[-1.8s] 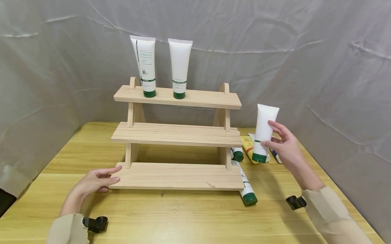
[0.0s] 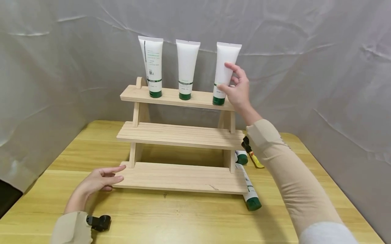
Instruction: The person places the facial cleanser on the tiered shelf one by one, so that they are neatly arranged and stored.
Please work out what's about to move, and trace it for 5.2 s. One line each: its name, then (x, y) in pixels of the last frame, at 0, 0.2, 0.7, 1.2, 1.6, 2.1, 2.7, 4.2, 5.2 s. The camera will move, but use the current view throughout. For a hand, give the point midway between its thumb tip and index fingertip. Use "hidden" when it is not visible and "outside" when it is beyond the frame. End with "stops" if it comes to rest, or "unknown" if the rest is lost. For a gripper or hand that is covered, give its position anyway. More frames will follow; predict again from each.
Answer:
right hand: (223, 75) (220, 75) (217, 76) (218, 78) (227, 83) (238, 99) (250, 127) (251, 176) (254, 181)

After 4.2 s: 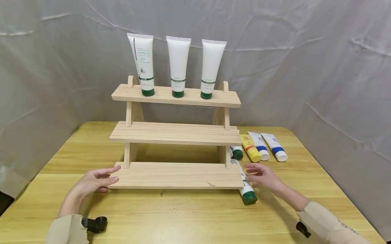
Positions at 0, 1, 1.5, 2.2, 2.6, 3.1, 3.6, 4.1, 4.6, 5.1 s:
white tube with green cap and printed label: (243, 182) (249, 183) (252, 185) (254, 179) (257, 175) (258, 163) (255, 147) (240, 135) (220, 125) (197, 119)
right hand: (246, 171) (249, 176) (250, 183) (251, 175) (256, 169) (259, 157) (255, 145) (242, 133) (221, 126) (197, 121)

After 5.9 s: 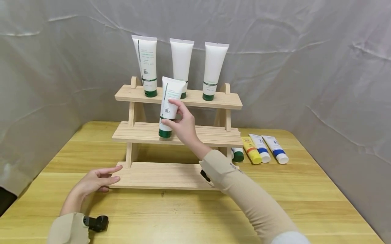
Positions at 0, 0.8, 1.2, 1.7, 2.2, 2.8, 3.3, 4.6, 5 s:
white tube with green cap and printed label: (170, 107) (151, 107) (146, 109) (143, 110) stops
right hand: (167, 110) (148, 111) (145, 115) (145, 119) (159, 118) (184, 122) (201, 127) (259, 139) (274, 142)

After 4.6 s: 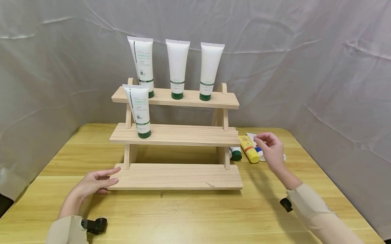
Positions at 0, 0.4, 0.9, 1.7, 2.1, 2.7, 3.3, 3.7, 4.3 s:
right hand: (256, 138) (272, 141) (278, 139) (278, 144) (277, 146) (274, 151) (279, 151) (277, 151) (273, 139)

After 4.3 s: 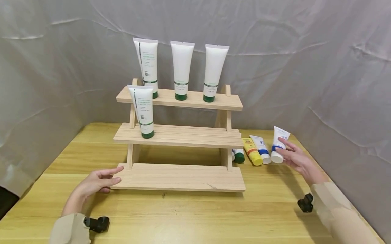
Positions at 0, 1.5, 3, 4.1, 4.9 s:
white tube with blue band: (279, 144) (253, 123) (197, 110) (177, 111) (177, 112)
right hand: (277, 142) (251, 126) (194, 116) (175, 120) (180, 122)

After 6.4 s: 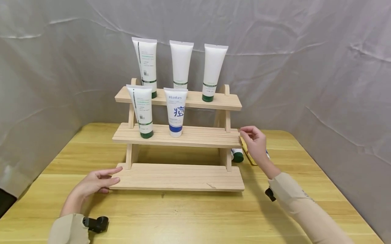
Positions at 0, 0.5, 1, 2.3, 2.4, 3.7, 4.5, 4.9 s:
white tube with blue band: (260, 149) (260, 149) (260, 149) (262, 151) (263, 152) (274, 141) (268, 122) (258, 119)
right hand: (242, 131) (261, 135) (266, 141) (262, 150) (263, 150) (272, 141) (263, 127) (253, 124)

